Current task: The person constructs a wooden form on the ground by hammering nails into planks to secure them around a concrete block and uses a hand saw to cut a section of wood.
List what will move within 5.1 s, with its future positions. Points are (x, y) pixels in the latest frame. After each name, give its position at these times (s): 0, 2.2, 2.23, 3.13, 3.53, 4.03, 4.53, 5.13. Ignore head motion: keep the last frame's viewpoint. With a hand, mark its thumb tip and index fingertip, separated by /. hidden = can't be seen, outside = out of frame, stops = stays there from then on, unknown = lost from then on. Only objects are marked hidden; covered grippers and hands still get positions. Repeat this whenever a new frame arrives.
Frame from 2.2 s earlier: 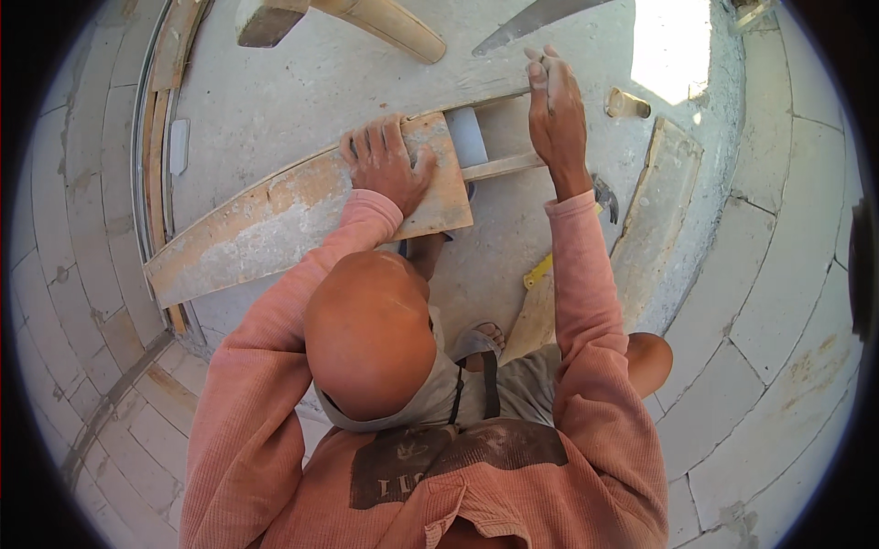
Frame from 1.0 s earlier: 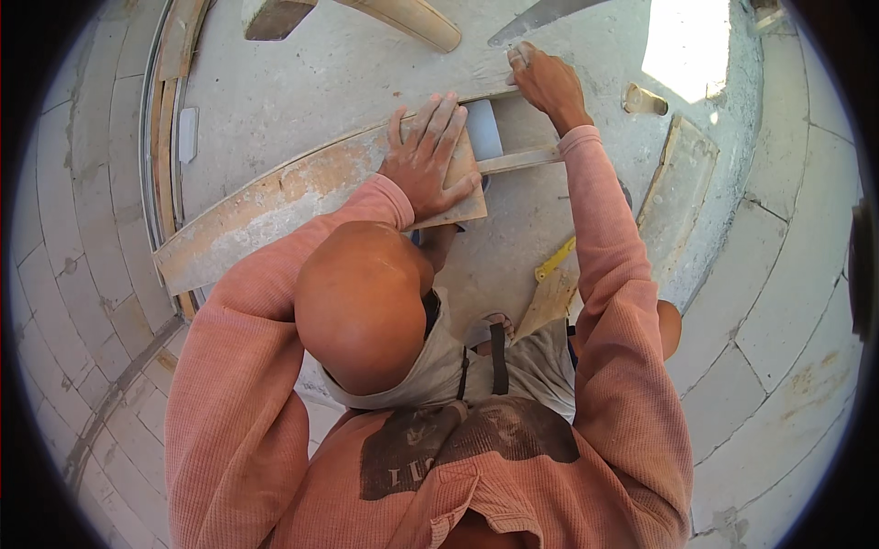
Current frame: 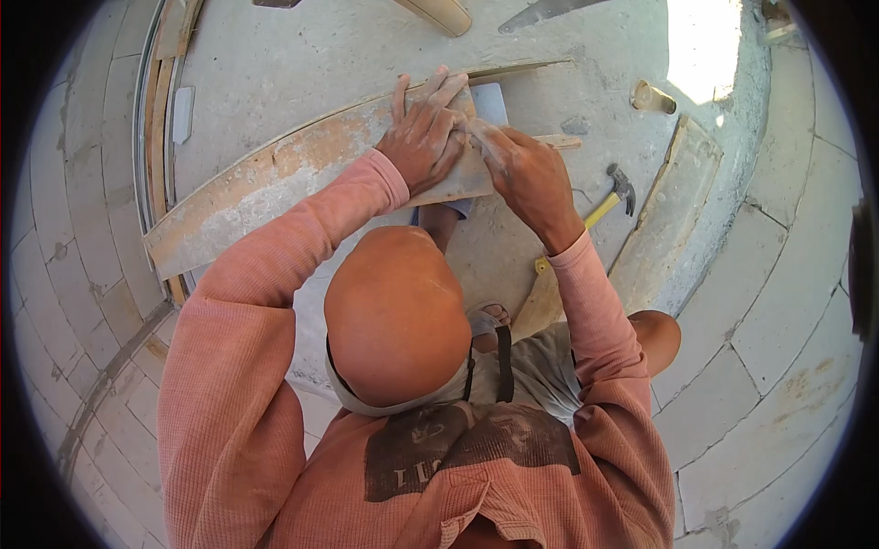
claw hammer with yellow handle: (600, 211) (588, 180) (578, 179) (606, 166) (581, 183) (523, 244) (521, 206) (591, 196)
thin metal nail: (460, 126) hidden hidden (478, 154) stops
left hand: (456, 131)/(456, 110) (467, 140)/(468, 132) (467, 142)/(469, 133) (440, 113)/(418, 77) (438, 124)/(418, 89) (433, 127)/(413, 90) (442, 132)/(416, 92) (453, 126)/(426, 88)
right hand: (489, 149)/(479, 126) (601, 216)/(614, 199) (591, 217)/(605, 196) (586, 188)/(592, 191) (561, 194)/(562, 202) (526, 244)/(508, 261) (522, 211)/(509, 228) (579, 237)/(590, 216)

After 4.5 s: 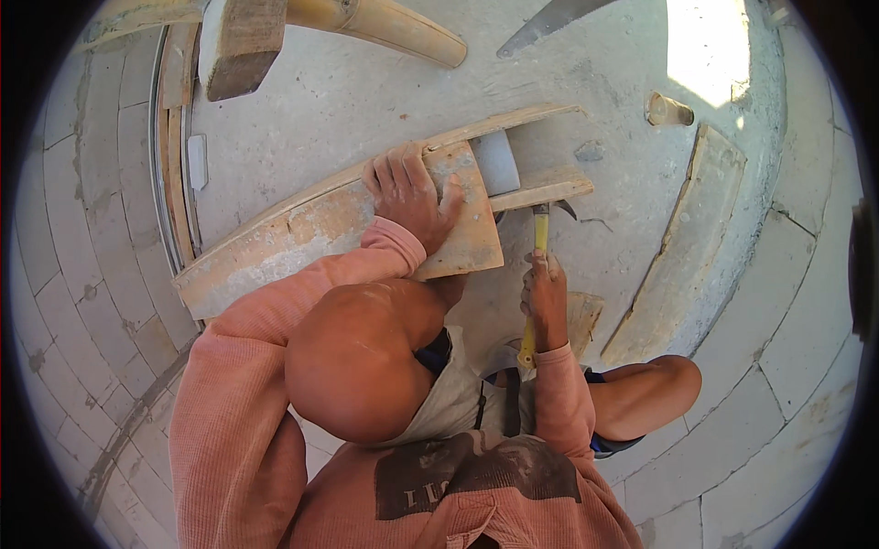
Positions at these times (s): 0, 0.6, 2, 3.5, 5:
claw hammer with yellow handle: (541, 247) (604, 262) (606, 260) (554, 298) (595, 249)
left hand: (451, 183)/(419, 145) (463, 176)/(429, 140) (456, 172)/(431, 137) (464, 181)/(467, 172) (472, 199)/(471, 190)
right hand: (542, 253)/(530, 269) (590, 308)/(604, 282) (593, 247)/(611, 249) (493, 200)/(502, 191) (591, 249)/(604, 258)

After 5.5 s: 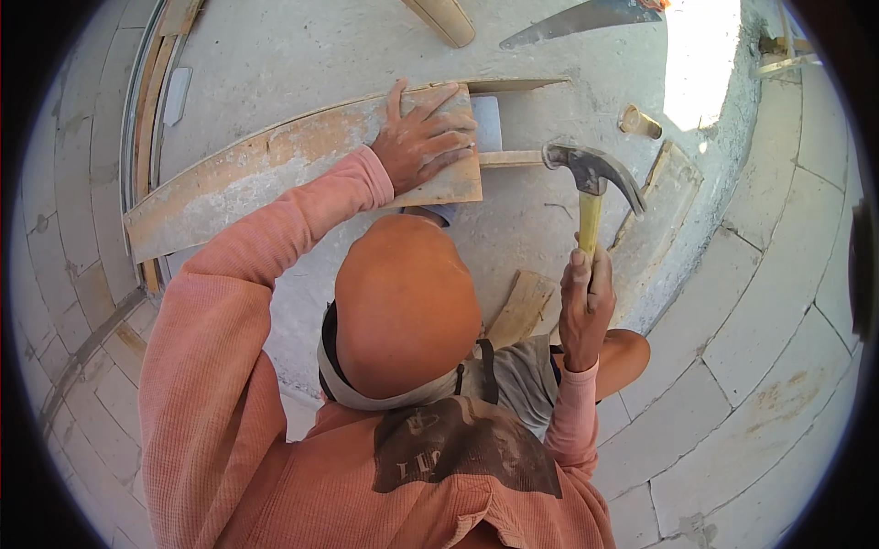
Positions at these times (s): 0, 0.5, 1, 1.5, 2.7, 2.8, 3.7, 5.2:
claw hammer with yellow handle: (589, 220) (555, 203) (533, 208) (574, 201) (695, 259) (541, 207) (566, 232) (502, 225)
long wooden plank form: (302, 158) (298, 163) (301, 166) (306, 167) (289, 170) (295, 165) (294, 169) (294, 173)
left hand: (457, 152)/(462, 146) (456, 152)/(459, 145) (452, 152)/(458, 141) (440, 125)/(424, 94) (440, 123)/(421, 93) (449, 122)/(430, 92) (447, 125)/(429, 95) (437, 112)/(427, 89)
right hand: (580, 252)/(580, 243) (545, 239)/(568, 206) (530, 246)/(544, 221) (563, 234)/(565, 225) (597, 256)/(625, 226) (546, 251)/(568, 221) (548, 250)/(571, 221) (528, 235)/(545, 225)

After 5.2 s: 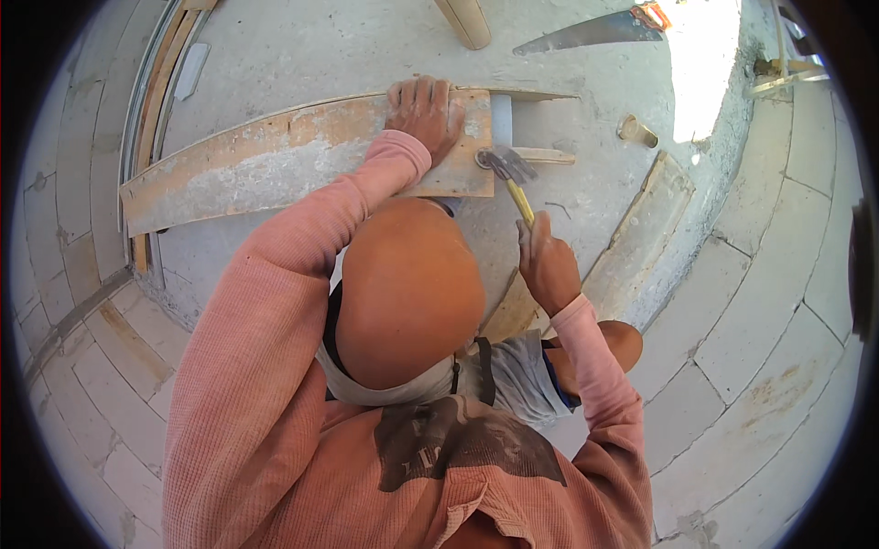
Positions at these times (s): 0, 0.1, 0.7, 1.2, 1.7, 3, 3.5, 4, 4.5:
claw hammer with yellow handle: (521, 203) (530, 189) (608, 237) (579, 246) (575, 253) stops
long wooden plank form: (309, 151) (308, 154) (338, 134) (341, 135) (361, 109) (332, 139) (342, 129) (291, 90) (355, 151)
pale blue-grey block: (501, 119) (501, 119) (501, 119) (501, 119) (501, 119) hidden hidden (443, 135) (420, 185)
left hand: (454, 104)/(446, 82) (452, 105)/(444, 83) (461, 103)/(452, 76) (433, 123)/(438, 71) (286, 166)/(310, 139) (261, 172)/(286, 144) (234, 158)/(241, 131) (199, 151)/(182, 130) (288, 167)/(302, 142)
right hand: (539, 220)/(554, 212) (526, 217)/(540, 211) (603, 227)/(593, 247) (575, 240)/(585, 250) (566, 249)/(579, 253) (545, 159)/(573, 127) (625, 134)/(610, 113) (467, 149)/(494, 93) (438, 191)/(442, 169)

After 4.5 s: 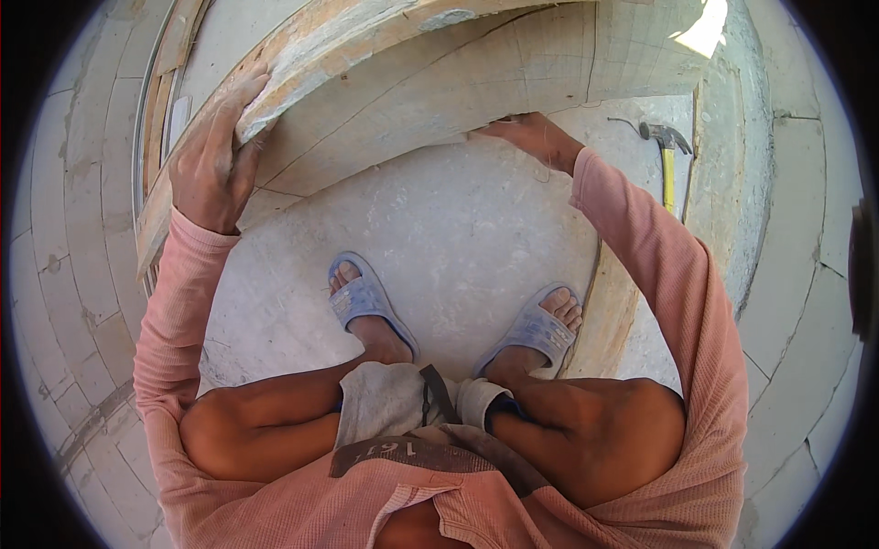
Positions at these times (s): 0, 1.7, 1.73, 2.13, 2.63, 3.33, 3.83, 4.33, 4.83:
claw hammer with yellow handle: (668, 172) (668, 172) (668, 172) (668, 172) (668, 172) (666, 194) (712, 201) (709, 263) (690, 239)
long wooden plank form: (343, 89) (424, 80) (419, 83) (431, 79) (433, 65) (403, 90) stops
left hand: (255, 122)/(259, 72) (379, 149)/(403, 100) (392, 153)/(410, 101) (419, 133)/(424, 63) (432, 140)/(443, 66) (514, 327)/(558, 314) (625, 213)/(630, 169) (614, 216)/(618, 176) (640, 187)/(639, 154)
right hand: (475, 133)/(472, 118) (594, 106)/(572, 140) (619, 116)/(599, 148) (685, 325)/(680, 339) (591, 398)/(592, 407) (661, 241)/(673, 235) (727, 252)/(735, 244) (739, 240)/(739, 239) (725, 156)/(721, 189)

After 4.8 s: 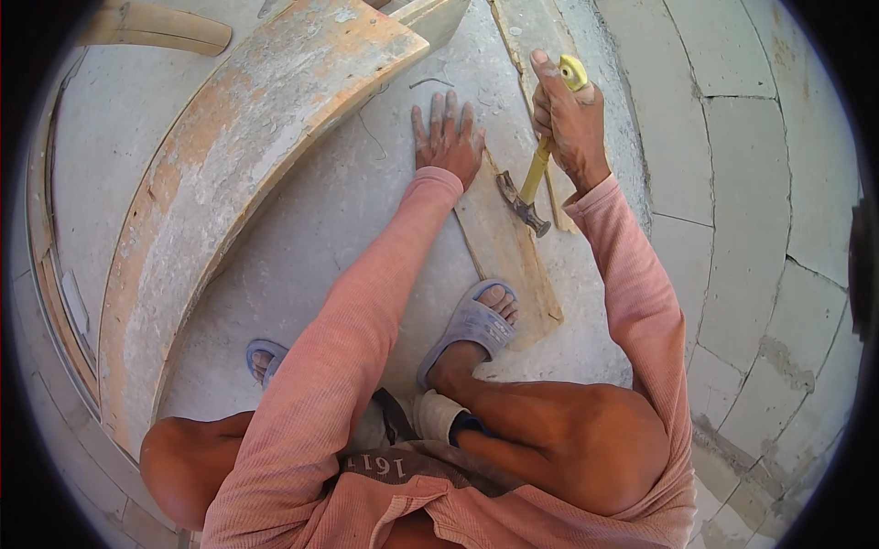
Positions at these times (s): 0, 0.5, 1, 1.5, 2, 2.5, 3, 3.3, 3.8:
claw hammer with yellow handle: (540, 159) (569, 249) (632, 278) (619, 318) (595, 328) (626, 327) (516, 191) (456, 318) (549, 298)
thin rusty nail: hidden (564, 214) hidden hidden hidden (167, 227) (168, 226) (175, 202) hidden
left hand: (481, 134)/(466, 104) (482, 136)/(469, 107) (505, 233)/(514, 221) (552, 282)/(549, 274) (309, 121)/(313, 86) (169, 237)/(172, 229) (155, 229)/(159, 217) (170, 208)/(174, 205) (125, 208)/(126, 201)
right hand: (540, 59)/(553, 92) (663, 306)/(644, 331) (710, 298)/(686, 326) (661, 351)/(646, 353) (599, 375)/(600, 370) (616, 334)/(614, 343) (606, 200)/(609, 236) (496, 278)/(497, 283) (531, 298)/(533, 301)

